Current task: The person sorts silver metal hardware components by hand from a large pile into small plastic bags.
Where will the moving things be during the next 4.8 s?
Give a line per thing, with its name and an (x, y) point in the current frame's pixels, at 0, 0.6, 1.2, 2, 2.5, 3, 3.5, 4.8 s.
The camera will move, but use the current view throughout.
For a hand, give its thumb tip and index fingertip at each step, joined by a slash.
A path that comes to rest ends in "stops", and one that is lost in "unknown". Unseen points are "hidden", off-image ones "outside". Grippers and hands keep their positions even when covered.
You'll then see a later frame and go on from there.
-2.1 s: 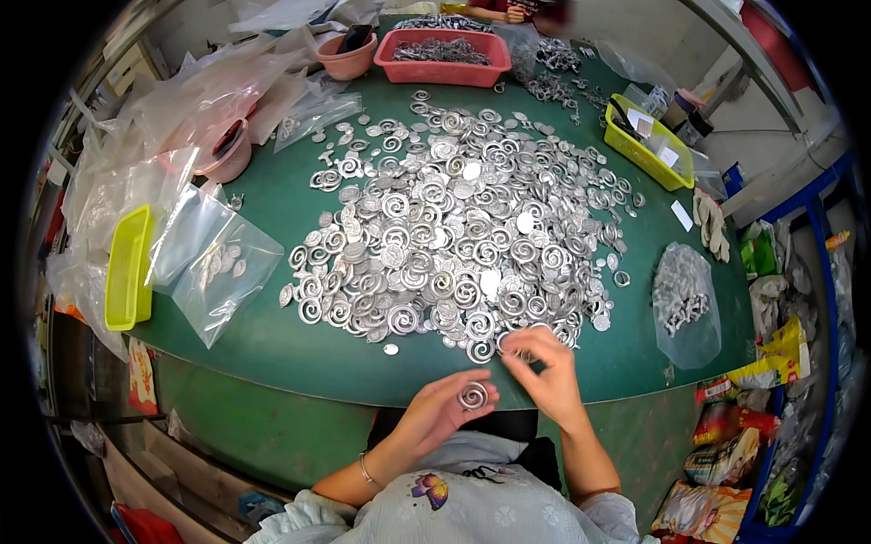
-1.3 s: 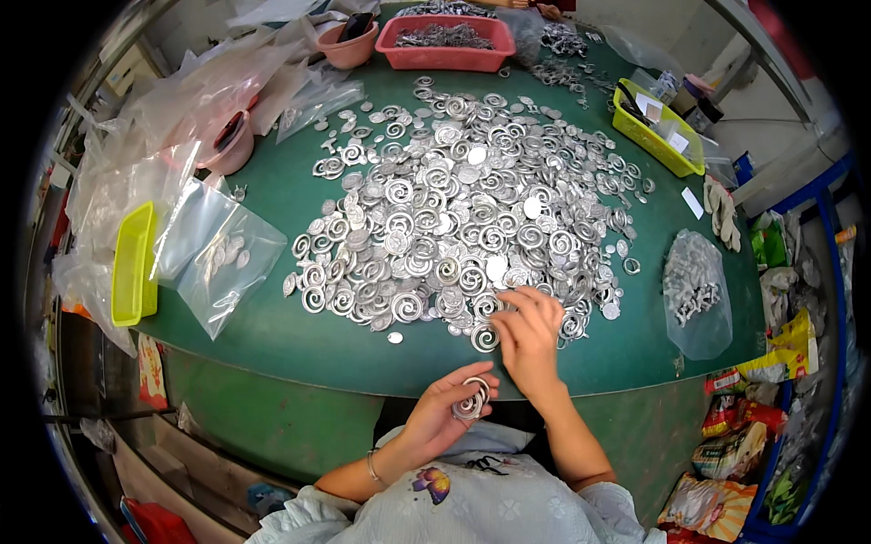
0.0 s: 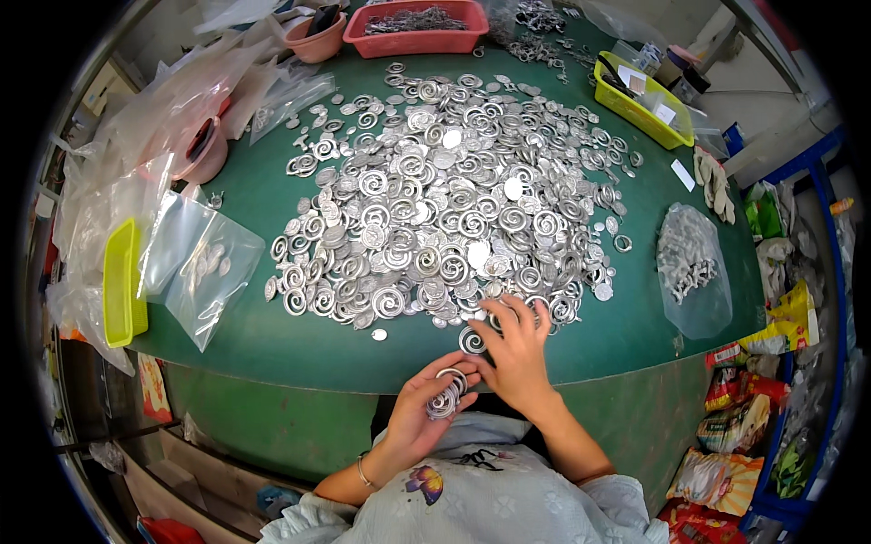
bunch of silver spiral metal pieces: (446, 394) (461, 392) (469, 387) (476, 387) (494, 378) (491, 389) (491, 378) (486, 379)
left hand: (448, 375)/(459, 353) (461, 370)/(476, 351) (470, 363)/(481, 340) (487, 375)/(492, 342) (480, 356)/(505, 339) (465, 348)/(515, 350) (487, 356)/(503, 339) (496, 382)/(501, 337)
right hand: (476, 349)/(479, 325) (529, 320)/(543, 307) (543, 296)/(549, 281) (584, 290)/(585, 291) (562, 302)/(567, 294) (566, 313)/(578, 301) (532, 342)/(538, 322) (552, 288)/(563, 278)

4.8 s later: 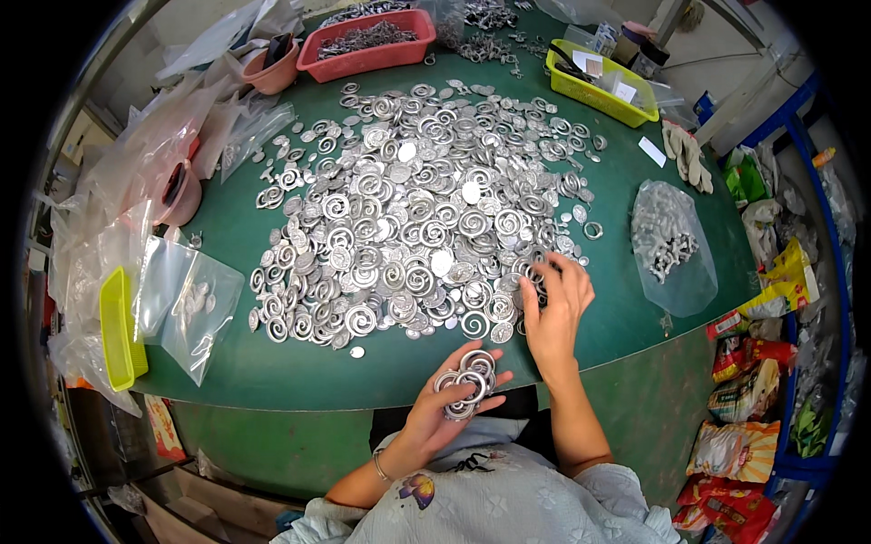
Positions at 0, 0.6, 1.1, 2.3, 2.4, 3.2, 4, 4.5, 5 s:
bunch of silver spiral metal pieces: (465, 385) (459, 383) (450, 376) (453, 372) (450, 374) (444, 365) (424, 357) stops
left hand: (473, 387)/(476, 342) (461, 379)/(464, 337) (435, 358)/(450, 330) (421, 351)/(455, 326) (418, 351)/(456, 327) (406, 342)/(440, 322) (390, 345)/(418, 319) (414, 346)/(423, 316) (408, 355)/(418, 314)
right hand: (522, 287)/(531, 275) (476, 312)/(488, 294) (469, 356)/(471, 346) (490, 266)/(489, 249) (488, 263)/(486, 247) (463, 318)/(458, 312) (423, 332)/(417, 315) (416, 281)/(418, 277) (434, 289)/(436, 266)

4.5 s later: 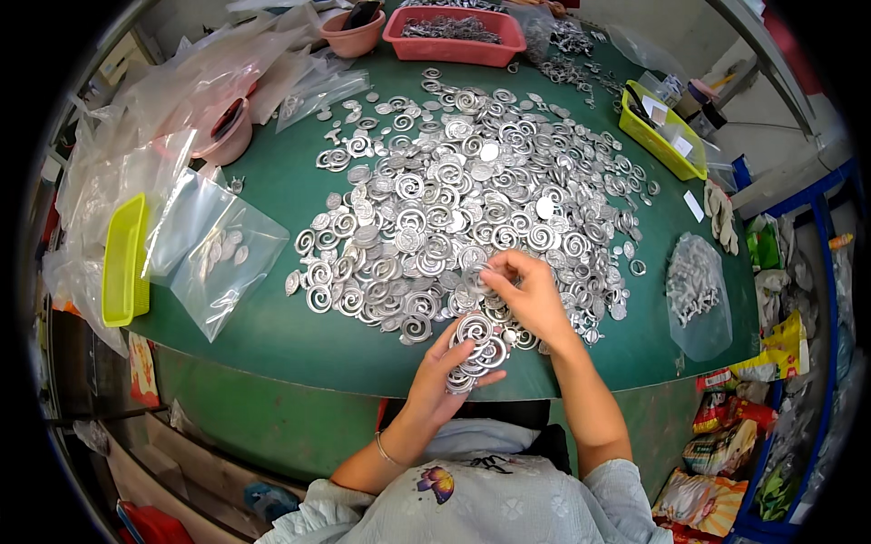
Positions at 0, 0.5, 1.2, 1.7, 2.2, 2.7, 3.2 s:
bunch of silver spiral metal pieces: (475, 352) (475, 354) (471, 356) (473, 350) (475, 348) (484, 323) (510, 324)
left hand: (469, 343)/(476, 314) (468, 351)/(476, 312) (466, 347)/(473, 311) (449, 332)/(472, 307) (448, 335)/(471, 306) (521, 352)/(514, 299) (503, 352)/(494, 312)
right hand: (481, 280)/(482, 276) (493, 291)/(501, 269) (507, 311)/(507, 314) (476, 333)/(472, 306) (501, 323)/(490, 291) (509, 315)/(480, 303) (539, 296)/(511, 281)

